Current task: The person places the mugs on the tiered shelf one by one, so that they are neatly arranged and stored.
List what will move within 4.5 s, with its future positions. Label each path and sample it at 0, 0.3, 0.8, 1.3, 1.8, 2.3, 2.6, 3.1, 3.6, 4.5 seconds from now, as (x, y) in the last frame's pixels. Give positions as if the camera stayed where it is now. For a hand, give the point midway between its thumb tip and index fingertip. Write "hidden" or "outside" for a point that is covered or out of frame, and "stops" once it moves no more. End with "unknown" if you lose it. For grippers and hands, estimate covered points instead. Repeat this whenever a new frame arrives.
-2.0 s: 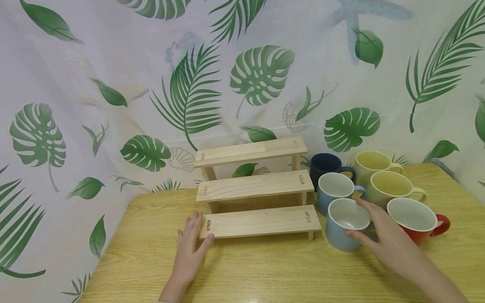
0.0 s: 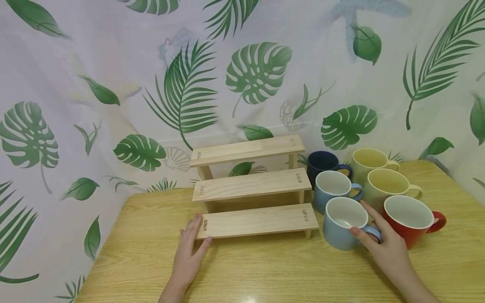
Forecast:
light blue mug: (344, 224) (344, 224) (344, 223) (344, 224) (344, 224) (346, 223) (341, 214) (307, 188) (265, 167) (228, 141)
right hand: (354, 210) (355, 209) (355, 209) (355, 209) (358, 210) (362, 208) (359, 199) (326, 173) (285, 151) (246, 127)

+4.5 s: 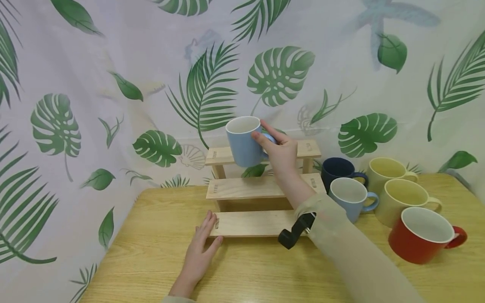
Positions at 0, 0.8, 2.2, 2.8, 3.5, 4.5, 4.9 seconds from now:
light blue mug: (246, 141) (232, 140) (229, 138) stops
right hand: (263, 128) (250, 126) (260, 130) (277, 141) (292, 163) (320, 183) (335, 192)

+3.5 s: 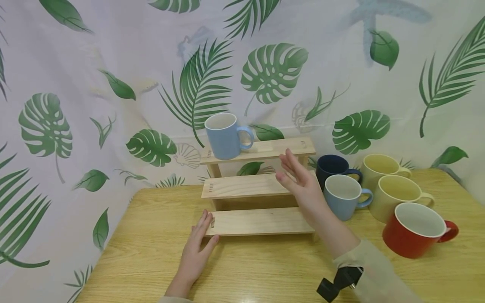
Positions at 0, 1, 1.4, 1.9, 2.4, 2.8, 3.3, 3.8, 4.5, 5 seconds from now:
right hand: (286, 161) (315, 180) (330, 189) (347, 201) (366, 211) (387, 216) (420, 213) (435, 207) (425, 209) (417, 215)

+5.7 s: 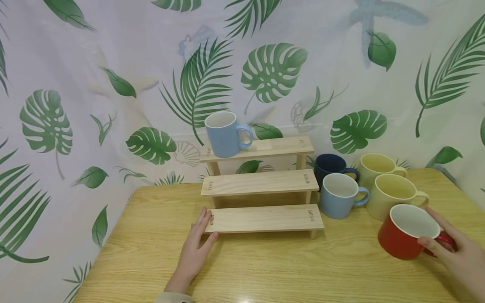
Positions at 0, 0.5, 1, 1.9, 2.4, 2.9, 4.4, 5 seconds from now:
red mug: (408, 231) (407, 233) (404, 233) (391, 231) (366, 212) (328, 185) (273, 128) (272, 129)
right hand: (414, 215) (414, 217) (413, 220) (404, 219) (382, 199) (345, 171) (288, 114) (287, 115)

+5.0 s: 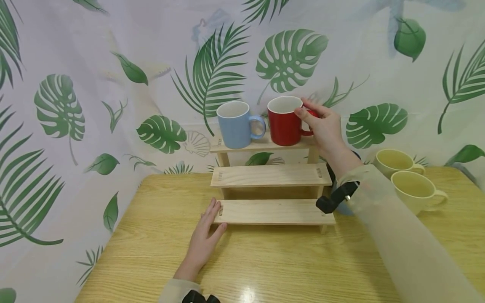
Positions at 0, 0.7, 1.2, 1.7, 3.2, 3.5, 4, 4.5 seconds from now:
light blue mug: (346, 209) (346, 209) (346, 209) (346, 209) (346, 209) (346, 209) (346, 209) (355, 194)
right hand: (302, 107) (302, 111) (302, 111) (304, 110) (352, 167) (357, 175) stops

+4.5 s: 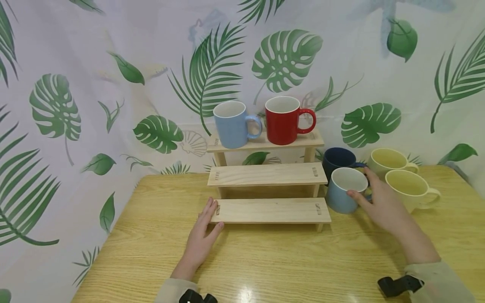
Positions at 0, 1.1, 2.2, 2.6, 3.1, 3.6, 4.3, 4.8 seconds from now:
light blue mug: (346, 190) (345, 192) (348, 192) (349, 192) (347, 192) (348, 189) (357, 178) (350, 180)
right hand: (353, 176) (348, 180) (353, 181) (356, 182) (359, 182) (361, 177) (372, 169) (370, 169)

